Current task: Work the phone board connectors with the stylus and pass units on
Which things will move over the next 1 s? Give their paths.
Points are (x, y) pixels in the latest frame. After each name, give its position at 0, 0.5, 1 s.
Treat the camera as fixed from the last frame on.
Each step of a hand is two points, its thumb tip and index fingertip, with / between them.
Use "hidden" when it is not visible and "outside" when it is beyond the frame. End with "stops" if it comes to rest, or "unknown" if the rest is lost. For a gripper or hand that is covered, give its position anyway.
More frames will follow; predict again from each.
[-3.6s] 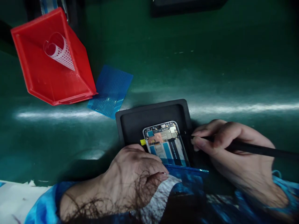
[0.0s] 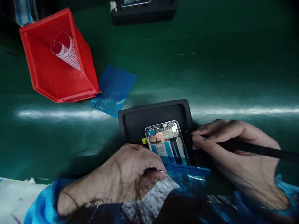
black stylus: (250, 148) (247, 162) (243, 168)
right hand: (194, 138)/(212, 145) (193, 142)/(205, 153) (193, 148)/(202, 158)

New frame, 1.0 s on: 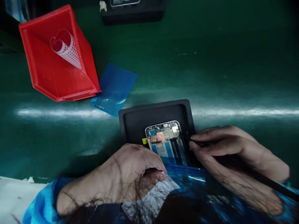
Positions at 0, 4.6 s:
white sheet and blue film bundle: (168, 187) (154, 204)
left hand: (166, 177)/(164, 182) (152, 181)/(147, 172)

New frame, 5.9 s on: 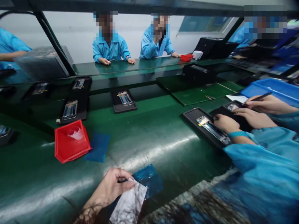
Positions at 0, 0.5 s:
black tray with open phone: (209, 128) (143, 169)
white sheet and blue film bundle: (136, 193) (147, 216)
left hand: (136, 187)/(133, 185) (146, 204)/(146, 205)
right hand: (205, 114)/(206, 111) (159, 161)/(157, 151)

